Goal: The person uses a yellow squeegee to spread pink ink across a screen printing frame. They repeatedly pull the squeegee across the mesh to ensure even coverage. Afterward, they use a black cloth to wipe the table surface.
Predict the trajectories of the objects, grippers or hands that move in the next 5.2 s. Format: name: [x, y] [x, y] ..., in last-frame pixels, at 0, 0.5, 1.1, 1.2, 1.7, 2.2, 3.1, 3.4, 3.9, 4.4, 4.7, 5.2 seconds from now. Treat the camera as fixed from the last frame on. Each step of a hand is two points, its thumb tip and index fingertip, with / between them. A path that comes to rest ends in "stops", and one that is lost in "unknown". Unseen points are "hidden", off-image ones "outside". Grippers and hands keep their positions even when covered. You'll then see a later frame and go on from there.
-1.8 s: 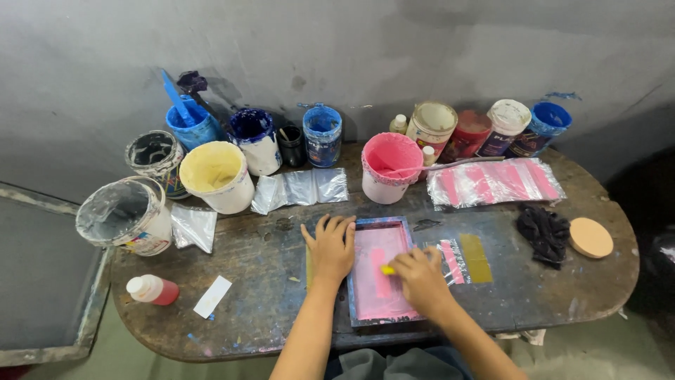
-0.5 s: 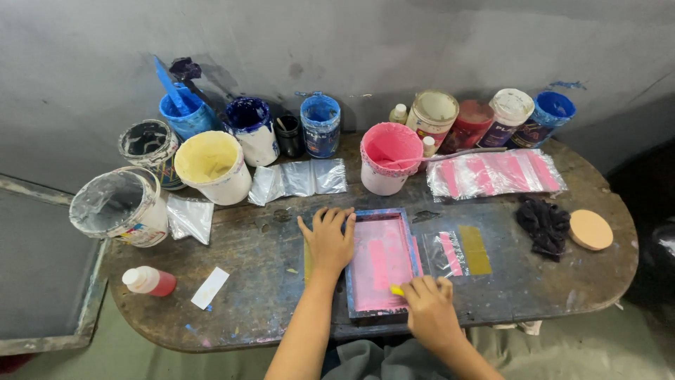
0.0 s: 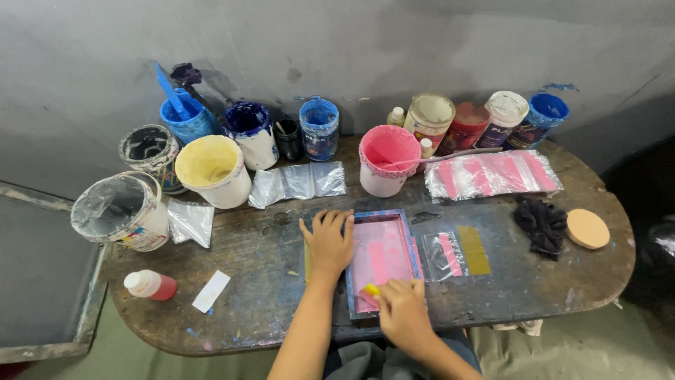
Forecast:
yellow squeegee: [371, 290] [369, 250] [380, 257] [377, 234] [373, 263] [373, 267] [374, 304] [372, 223] [380, 293] [393, 230] [387, 234] [399, 302]
right hand: [379, 297]/[381, 302] [378, 255]/[371, 250] [391, 262]/[383, 258] [386, 238]/[382, 236] [388, 265]/[377, 262] [387, 266]/[379, 270] [394, 301]/[378, 302] [383, 227]/[378, 225] [396, 295]/[383, 290] [401, 235]/[396, 232] [401, 238]/[390, 233] [418, 304]/[402, 300]

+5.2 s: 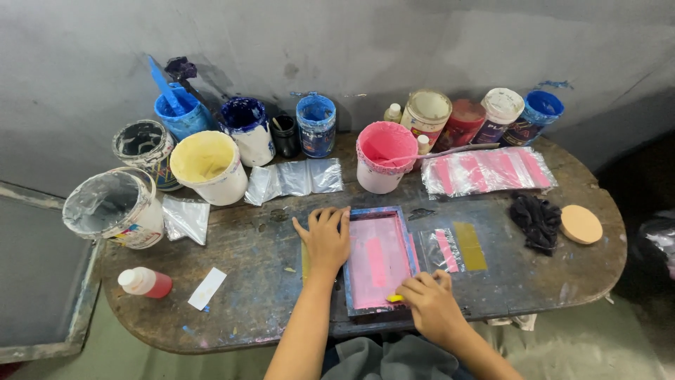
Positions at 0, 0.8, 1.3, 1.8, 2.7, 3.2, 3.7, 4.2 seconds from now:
yellow squeegee: [397, 299] [388, 237] [398, 294] [373, 242] [380, 296] [361, 217] [369, 293] [356, 227]
right hand: [415, 300]/[399, 296] [399, 239]/[394, 241] [419, 300]/[405, 297] [379, 245]/[369, 244] [394, 296]/[383, 294] [373, 218]/[367, 217] [387, 291]/[372, 289] [368, 226]/[359, 223]

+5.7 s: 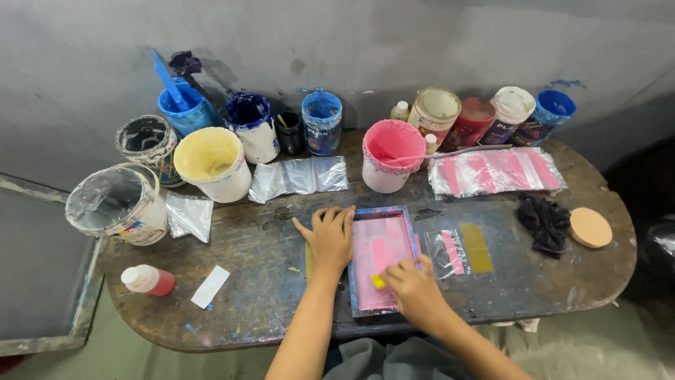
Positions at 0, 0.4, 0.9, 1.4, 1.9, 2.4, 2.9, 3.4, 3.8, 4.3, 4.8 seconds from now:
yellow squeegee: [379, 281] [386, 268] [389, 246] [401, 281] [392, 232] [397, 288] [376, 260] [371, 213] [379, 212] stops
left hand: [350, 215]/[354, 211] [350, 216]/[354, 211] [350, 215]/[354, 212] [349, 216]/[354, 213] [352, 213]/[349, 214] [351, 215]/[353, 214] [349, 215]/[353, 212] [352, 211]/[352, 214] [348, 212]/[347, 208] [334, 225]/[341, 219] [358, 266]/[341, 284]
right hand: [398, 288]/[382, 280] [403, 268]/[387, 266] [404, 248]/[393, 245] [413, 281]/[401, 280] [405, 233]/[395, 232] [409, 293]/[400, 293] [382, 261]/[378, 268] [378, 212]/[375, 207] [419, 215]/[412, 203] [469, 247]/[466, 243] [471, 253]/[461, 249]

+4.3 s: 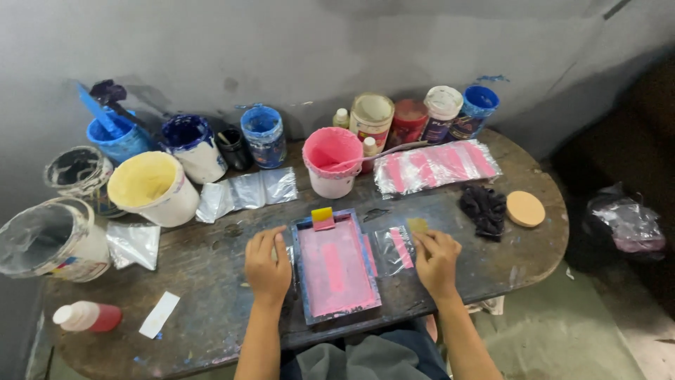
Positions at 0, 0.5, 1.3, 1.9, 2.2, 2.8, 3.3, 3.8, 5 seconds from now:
small blue screen printing frame with pink mesh: [333, 266] [334, 265] [333, 264] [330, 266] [322, 264] [282, 269] [258, 279] [245, 283] [291, 272]
left hand: [277, 235]/[284, 228] [308, 272]/[293, 293] [300, 274]/[292, 292] [297, 274]/[289, 293] [290, 274]/[282, 293] [250, 281]/[242, 298] [225, 295]/[219, 312] [211, 301]/[206, 317] [256, 281]/[248, 299]
right hand: [416, 240]/[413, 236] [419, 246]/[408, 243] [421, 248]/[408, 250] [422, 248]/[409, 251] [422, 247]/[409, 250] [423, 250]/[412, 240] [354, 275]/[342, 262] [335, 262]/[326, 243] [344, 266]/[329, 258]

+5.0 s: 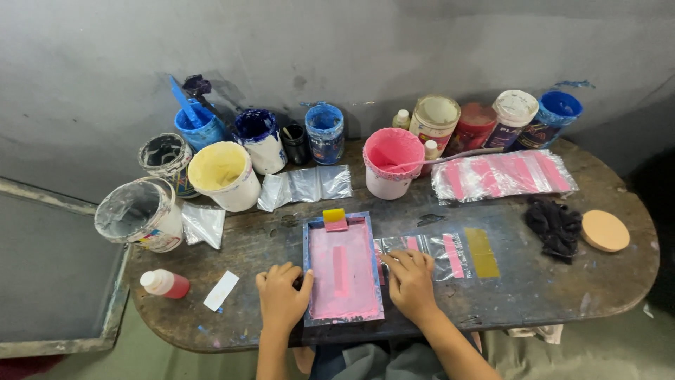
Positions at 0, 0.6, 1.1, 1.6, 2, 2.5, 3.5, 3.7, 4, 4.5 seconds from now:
yellow squeegee: [334, 220] [334, 220] [334, 220] [334, 220] [337, 223] [339, 254] [345, 235] [339, 252] [340, 288] [339, 254]
left hand: [309, 272]/[300, 289] [312, 272]/[301, 291] [313, 272]/[302, 292] [290, 233]/[293, 233] [305, 231]/[311, 217] [306, 234]/[316, 220] stops
right hand: [395, 269]/[381, 259] [393, 269]/[378, 261] [391, 269]/[377, 262] [378, 248]/[368, 241] [343, 219]/[337, 213] [347, 258]/[340, 254] [356, 243]/[348, 236] [354, 259]/[341, 250] [359, 293]/[341, 285] [345, 256]/[338, 254]

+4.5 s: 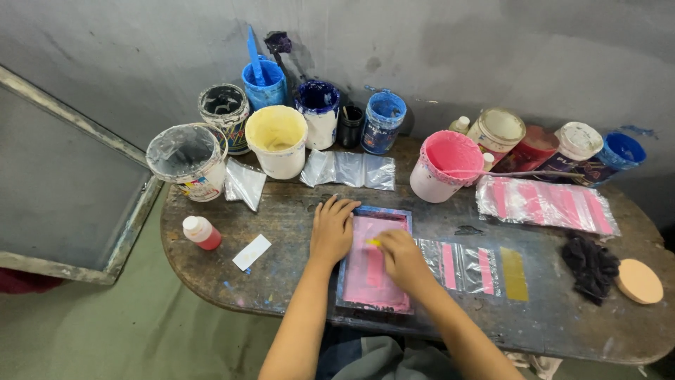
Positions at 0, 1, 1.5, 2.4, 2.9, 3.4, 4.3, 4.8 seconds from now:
yellow squeegee: [376, 243] [374, 292] [385, 237] [375, 219] [369, 294] [360, 221] [376, 221] [371, 294]
right hand: [381, 246]/[374, 243] [393, 297]/[375, 292] [395, 244]/[384, 236] [383, 220]/[375, 220] [384, 297]/[369, 292] [371, 225]/[361, 221] [390, 225]/[376, 219] [392, 296]/[375, 293]

